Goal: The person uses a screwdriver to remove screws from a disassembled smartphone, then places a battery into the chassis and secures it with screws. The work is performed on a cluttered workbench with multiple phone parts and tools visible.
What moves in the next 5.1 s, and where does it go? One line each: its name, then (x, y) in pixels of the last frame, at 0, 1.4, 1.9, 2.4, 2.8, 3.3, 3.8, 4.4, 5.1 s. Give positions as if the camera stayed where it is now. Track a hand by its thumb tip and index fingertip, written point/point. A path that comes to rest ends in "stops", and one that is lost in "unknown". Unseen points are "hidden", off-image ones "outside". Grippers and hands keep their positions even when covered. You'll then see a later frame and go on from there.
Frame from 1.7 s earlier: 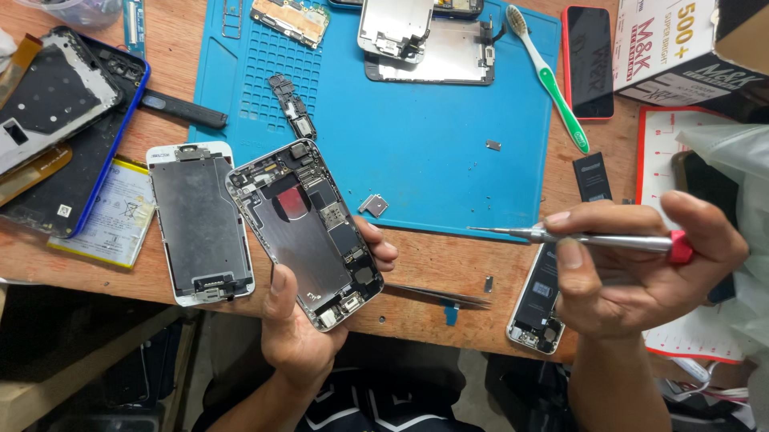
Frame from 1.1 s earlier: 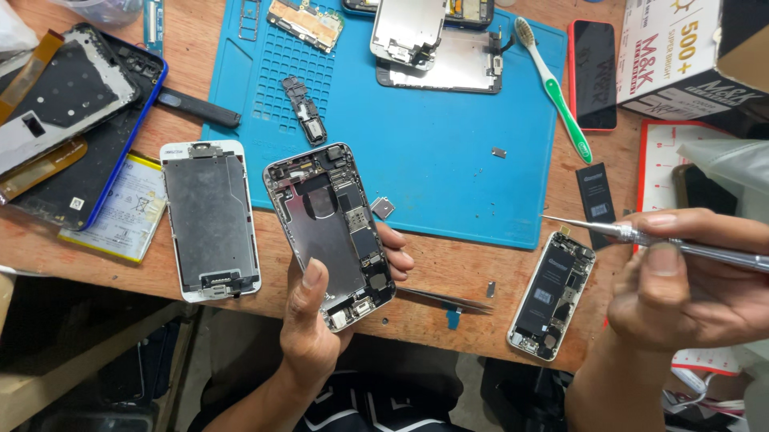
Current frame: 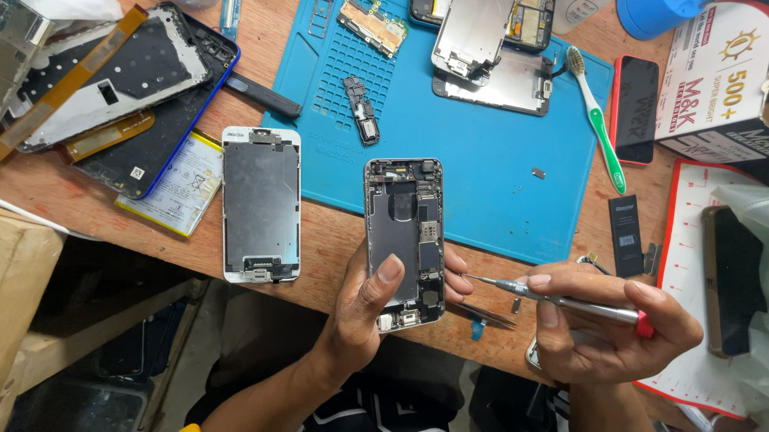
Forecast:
opened smartphone chassis: (405, 244) (404, 243) (405, 242) (403, 241) (402, 241) (403, 240) (400, 240) (398, 240) (385, 233)
silver screwdriver with red cap: (565, 302) (561, 303) (561, 302) (562, 300) (562, 301) (564, 300) (562, 297) (559, 298) (540, 328)
left hand: (390, 259)/(444, 249) (389, 258)/(445, 256) (389, 258)/(447, 257) (388, 257)/(442, 249) (387, 258)/(445, 254) (389, 257)/(442, 247) (386, 258)/(442, 251) (386, 257)/(445, 254) (363, 246)/(420, 227)
right hand: (547, 289)/(638, 281) (547, 292)/(630, 275) (548, 294)/(638, 281) (543, 288)/(633, 277) (542, 287)/(630, 280) (553, 288)/(641, 283) (547, 288)/(622, 276) (546, 287)/(618, 277) (529, 325)/(596, 308)

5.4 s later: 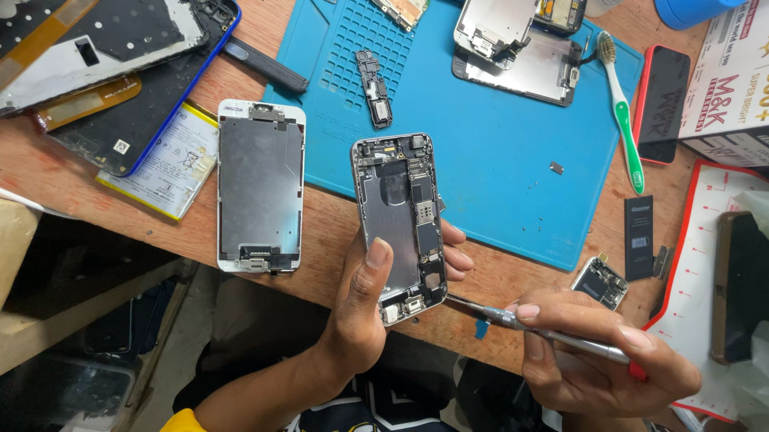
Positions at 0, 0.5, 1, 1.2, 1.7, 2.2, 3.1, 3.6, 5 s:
silver screwdriver with red cap: (550, 335) (540, 333) (527, 342) (526, 342) (525, 340) (518, 338) (512, 334) stops
right hand: (535, 330)/(622, 313) (524, 329)/(603, 310) (502, 342)/(578, 336) (497, 343)/(580, 333) (500, 362)/(586, 325) (502, 341)/(563, 331) (506, 340)/(567, 329) (504, 349)/(563, 336) (487, 362)/(529, 312)

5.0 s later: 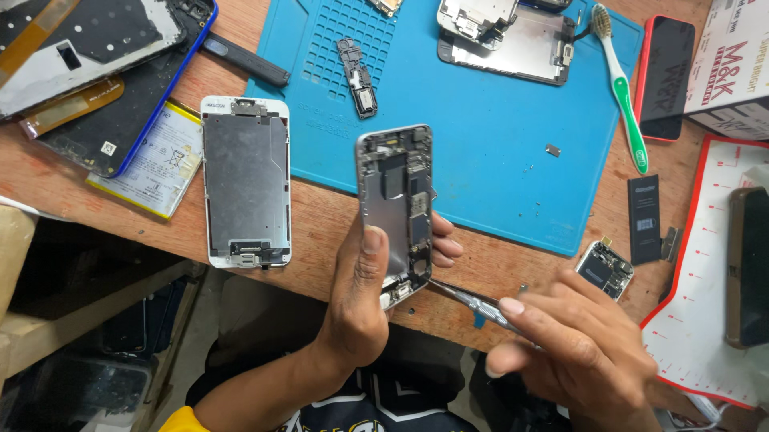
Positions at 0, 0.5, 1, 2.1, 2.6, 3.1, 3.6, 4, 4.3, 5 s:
opened smartphone chassis: (395, 215) (387, 209) (384, 214) (389, 229) (399, 231) stops
silver screwdriver with red cap: (499, 318) (487, 310) (536, 317) (499, 298) (497, 296) (497, 295) (496, 294) (497, 299) (498, 298) (515, 299)
left hand: (368, 231)/(428, 210) (360, 224)/(426, 210) (366, 220)/(427, 212) (415, 268)/(451, 234) (416, 271)/(452, 241) (416, 266)/(449, 234) (414, 270)/(448, 242) (410, 274)/(440, 239) (411, 274)/(443, 245) (443, 289)/(457, 285)
right hand: (478, 347)/(518, 295) (484, 330)/(520, 309) (519, 318)/(603, 289) (467, 304)/(462, 301) (465, 296)/(445, 278) (462, 301)/(450, 271) (460, 301)/(460, 289) (458, 301)/(456, 286) (457, 302)/(462, 293) (474, 301)/(465, 294)

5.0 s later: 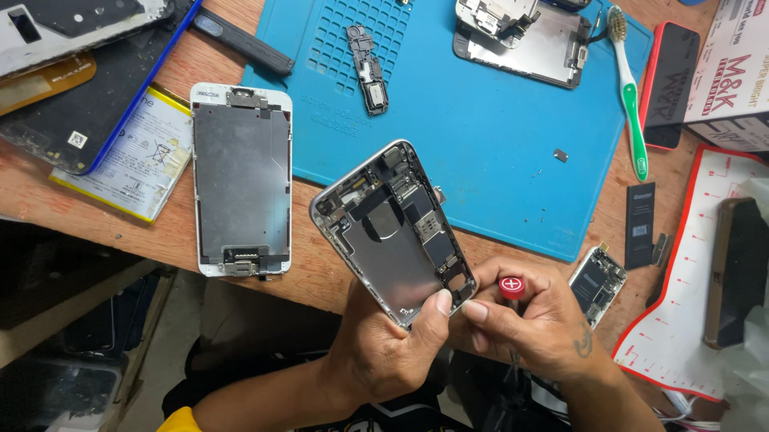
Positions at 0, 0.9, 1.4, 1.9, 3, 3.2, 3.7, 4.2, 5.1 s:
opened smartphone chassis: (394, 233) (401, 241) (406, 230) (405, 228) (404, 216) stops
left hand: (447, 299)/(462, 295) (455, 300)/(458, 304) (437, 304)/(450, 292) (457, 298)/(463, 301) (455, 284)/(459, 239) (457, 286)/(462, 245) (459, 285)/(461, 255) (458, 285)/(460, 232) (460, 287)/(464, 267)
right hand: (471, 306)/(461, 297) (475, 306)/(463, 297) (481, 301)/(475, 297) (475, 294)/(469, 304) (486, 300)/(466, 293) (480, 297)/(467, 296) (479, 292)/(474, 296) stops

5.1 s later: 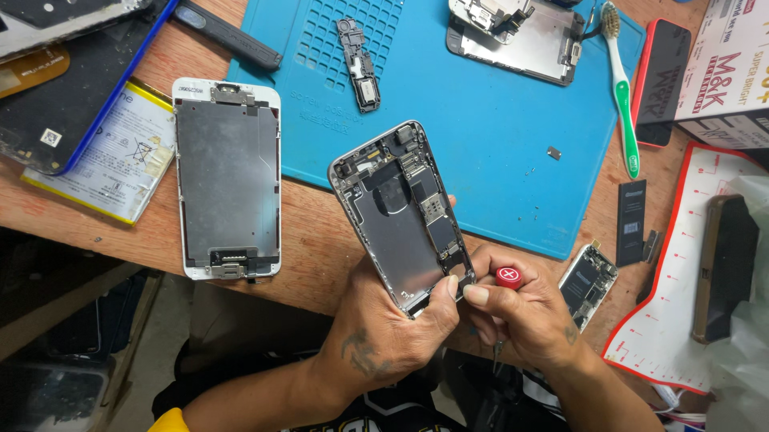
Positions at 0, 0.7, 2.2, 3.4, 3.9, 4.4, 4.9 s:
opened smartphone chassis: (401, 217) (404, 214) (422, 234) (403, 198) (367, 193) (351, 224) (370, 282)
silver screwdriver with red cap: (507, 298) (505, 298) hidden (576, 266) (715, 370) (618, 330) (633, 332)
left hand: (455, 286)/(459, 265) (447, 278)/(456, 281) (436, 339)/(453, 235) (395, 270)/(423, 233) (360, 237)/(392, 213) (349, 270)/(362, 284) (383, 329)/(380, 305)
right hand: (476, 288)/(468, 292) (469, 293)/(467, 294) (495, 297)/(481, 299) (589, 273)/(547, 233) outside/(760, 378) (616, 342)/(631, 332) (609, 351)/(644, 341)

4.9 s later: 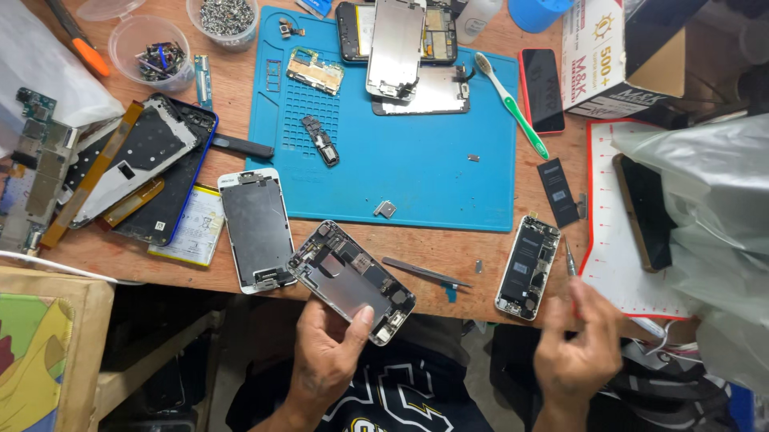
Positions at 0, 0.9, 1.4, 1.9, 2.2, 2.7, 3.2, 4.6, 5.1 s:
opened smartphone chassis: (353, 282) (352, 263) (364, 270) (375, 272) (382, 267) (384, 263) (341, 267) hidden (405, 279)
silver screwdriver with red cap: (573, 278) hidden hidden (555, 281) stops
dark metal tweezers: (425, 274) (506, 226) (511, 189) (506, 191) stops
white-framed phone screen assembly: (257, 230) (257, 230) (257, 230) (257, 230) (257, 230) (257, 230) (257, 230) (319, 259) (343, 278)
left hand: (367, 311)/(366, 297) (368, 298)/(362, 293) (383, 297)/(377, 291) (393, 303)/(389, 303) (356, 292)/(360, 261) (258, 329)/(260, 299) (227, 308)/(219, 288) (305, 305)/(315, 289) (363, 344)/(359, 241)
right hand: (550, 296)/(571, 280) (521, 247)/(526, 237) (500, 206)/(517, 189) (404, 315)/(412, 241) (412, 310)/(422, 235) (419, 298)/(425, 234) (343, 277)/(338, 234) (347, 265)/(338, 255) (403, 247)/(387, 234)

